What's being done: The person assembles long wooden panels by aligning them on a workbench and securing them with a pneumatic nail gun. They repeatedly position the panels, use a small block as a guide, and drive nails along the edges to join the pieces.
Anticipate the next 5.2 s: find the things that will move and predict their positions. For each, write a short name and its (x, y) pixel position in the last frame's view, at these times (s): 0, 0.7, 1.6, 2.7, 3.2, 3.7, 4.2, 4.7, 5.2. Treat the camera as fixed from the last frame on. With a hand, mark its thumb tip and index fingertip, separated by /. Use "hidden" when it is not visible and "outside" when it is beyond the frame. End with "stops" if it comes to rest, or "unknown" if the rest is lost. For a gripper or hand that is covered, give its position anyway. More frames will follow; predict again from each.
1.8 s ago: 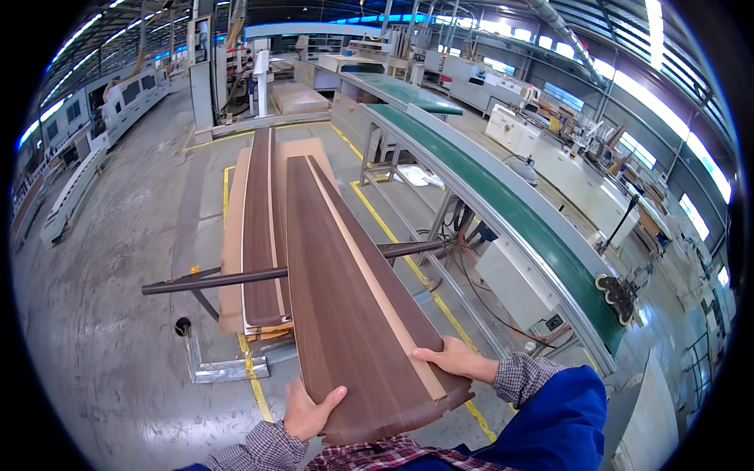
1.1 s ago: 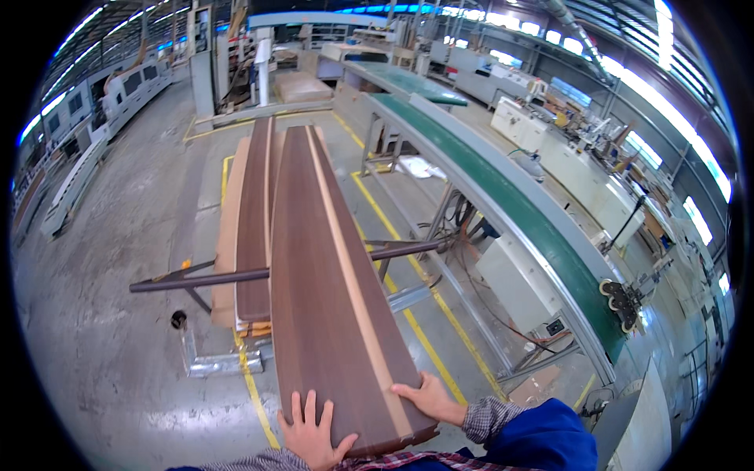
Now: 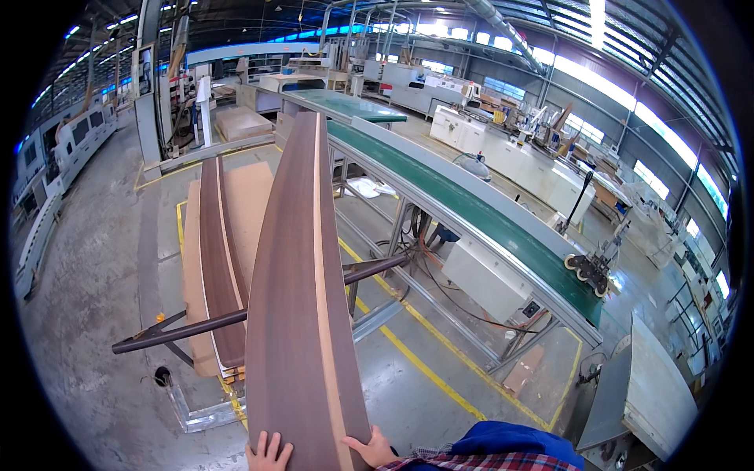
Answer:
wide dark brown wooden panel with light groove: (296, 271) (335, 285) (457, 273) (463, 232) (467, 206) (476, 220) (500, 244) (559, 282) (559, 282)
left hand: outside/(290, 446) (290, 446)/(295, 440) (513, 376)/(509, 392) (450, 224)/(431, 232) (441, 199)/(427, 200) (450, 211)/(442, 211) (460, 228)/(455, 223) (519, 269)/(517, 264) (564, 367)/(571, 363)
right hand: (343, 439)/(362, 430) (383, 421)/(392, 411) (543, 381)/(532, 383) (551, 300)/(546, 311) (528, 254)/(529, 263) (518, 274)/(513, 283) (509, 278)/(504, 289) (511, 334)/(507, 342) (519, 405)/(510, 411)

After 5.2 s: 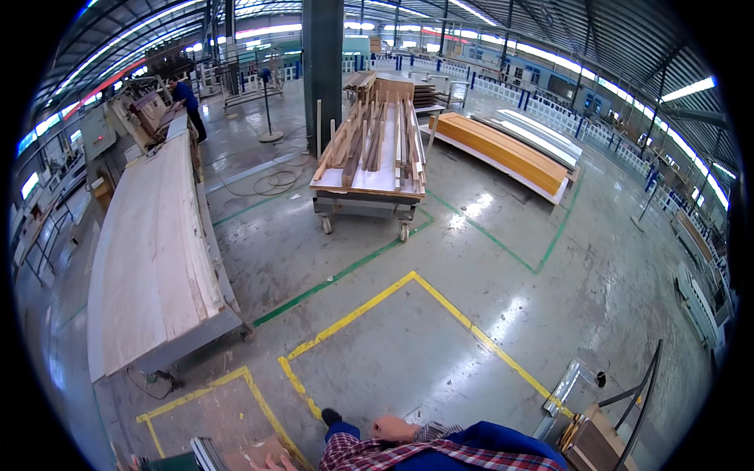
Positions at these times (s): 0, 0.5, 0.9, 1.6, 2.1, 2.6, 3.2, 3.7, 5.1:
long narrow dark brown wooden strip: (356, 147) (356, 147) (356, 147) (356, 147) (356, 147) (355, 147) (358, 134) (355, 141) (346, 136)
left hand: (278, 452)/(262, 449) (285, 349)/(278, 339) (310, 279)/(302, 280) (329, 224)/(328, 229) (348, 199)/(346, 209) (340, 199)/(342, 211) (347, 175)/(347, 183) (339, 193)/(333, 200) (332, 245)/(326, 251)
right hand: (369, 435)/(375, 431) (366, 341)/(372, 344) (380, 297)/(388, 302) (377, 228)/(380, 232) (389, 213)/(393, 219) (405, 187)/(409, 190) (363, 151)/(357, 159) (357, 129)/(357, 135) (325, 123)/(328, 126)

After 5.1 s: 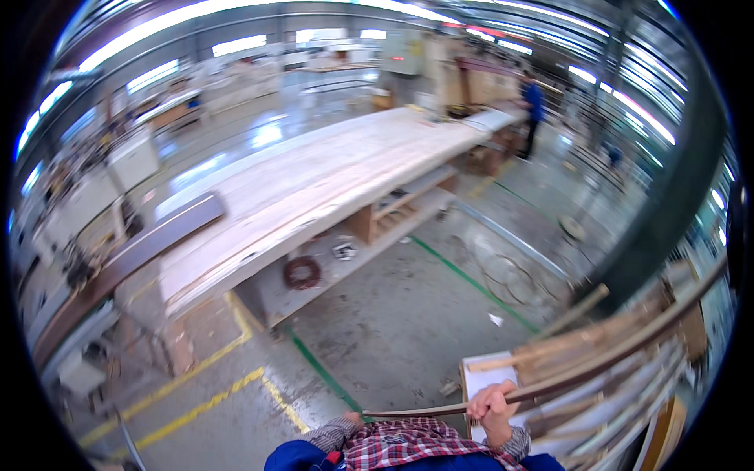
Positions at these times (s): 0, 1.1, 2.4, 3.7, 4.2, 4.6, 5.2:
long narrow dark brown wooden strip: (554, 384) (467, 215) (370, 191) (333, 216) (324, 222) stops
left hand: (362, 426)/(359, 419) (245, 274)/(271, 269) (341, 216)/(342, 217) (364, 216)/(353, 214) (347, 214)/(340, 218) stops
right hand: (492, 391)/(492, 400) (410, 275)/(401, 267) (401, 182)/(400, 179) (389, 188)/(392, 187) (392, 190)/(394, 190) (389, 187)/(392, 190) (386, 185)/(392, 189)

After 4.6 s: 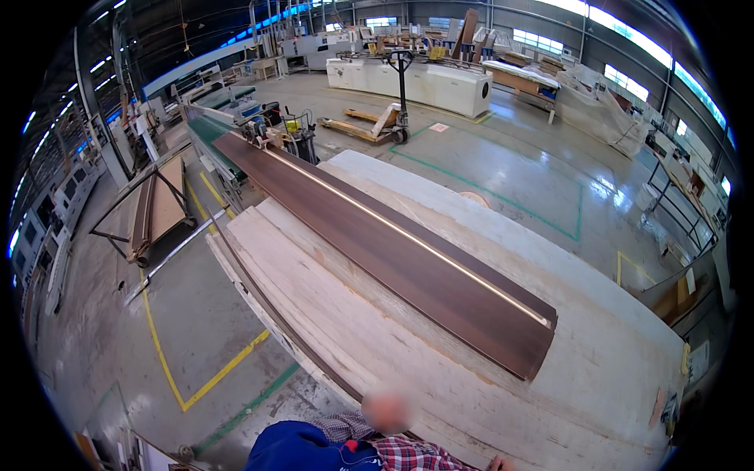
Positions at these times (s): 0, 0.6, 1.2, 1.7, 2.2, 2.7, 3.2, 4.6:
wide dark brown wooden panel with light groove: (377, 241) (377, 241) (377, 241) (377, 241) (377, 241) (377, 241) (377, 241) (553, 338)
left hand: (409, 414)/(402, 405) (410, 413)/(402, 405) (411, 415)/(404, 405) (410, 413)/(405, 403) (412, 420)/(404, 405) (413, 431)/(402, 409) (406, 427)/(387, 417) (481, 284)/(471, 271)
right hand: (496, 458)/(496, 462) (497, 455)/(496, 462) (496, 456)/(496, 463) (498, 457)/(497, 460) (498, 457)/(496, 461) (499, 456)/(498, 462) (495, 455)/(492, 462) (508, 373)/(494, 390)

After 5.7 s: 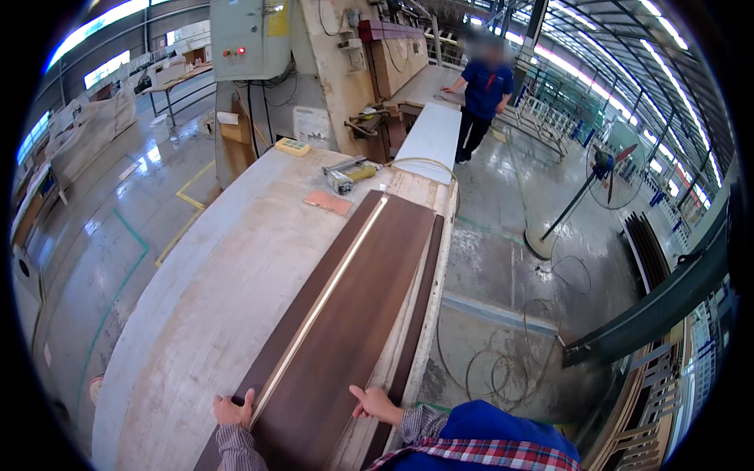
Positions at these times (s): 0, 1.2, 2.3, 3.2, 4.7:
wide dark brown wooden panel with light groove: (316, 359) (340, 389) stops
long narrow dark brown wooden strip: (398, 383) (391, 393) (319, 298) (294, 364) (346, 257)
left hand: (251, 394)/(233, 403) outside outside (270, 462)/(250, 460) (355, 256)/(341, 249)
right hand: (351, 389)/(359, 413) (384, 392)/(380, 389) (345, 288)/(331, 259) (343, 288)/(326, 259) (360, 239)/(353, 228)

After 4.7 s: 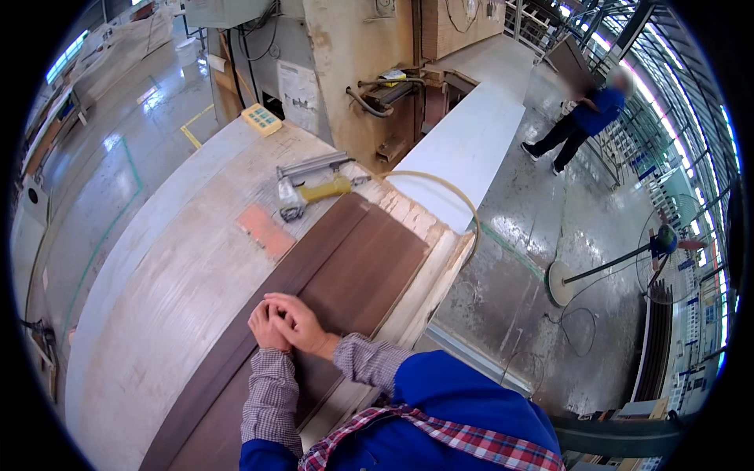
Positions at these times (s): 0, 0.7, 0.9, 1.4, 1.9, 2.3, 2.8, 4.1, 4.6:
long narrow dark brown wooden strip: (262, 330) (276, 311) (277, 312) (275, 316) (272, 321) (165, 339) (165, 339) (165, 339) hidden
pneumatic nail gun: (310, 187) (318, 183) (348, 164) (400, 189) (396, 190) (402, 209) (281, 464) hidden hidden
left hand: (287, 313)/(273, 301) (311, 290)/(295, 280) (312, 290)/(296, 280) (314, 287)/(297, 277) (317, 286)/(301, 277) (324, 288)/(301, 279) outside unknown
right hand: (278, 320)/(272, 301) (318, 195)/(309, 177) (355, 175)/(355, 166) (402, 200)/(411, 196) (400, 200)/(410, 197) (406, 227)/(413, 215) outside/(297, 461) unknown

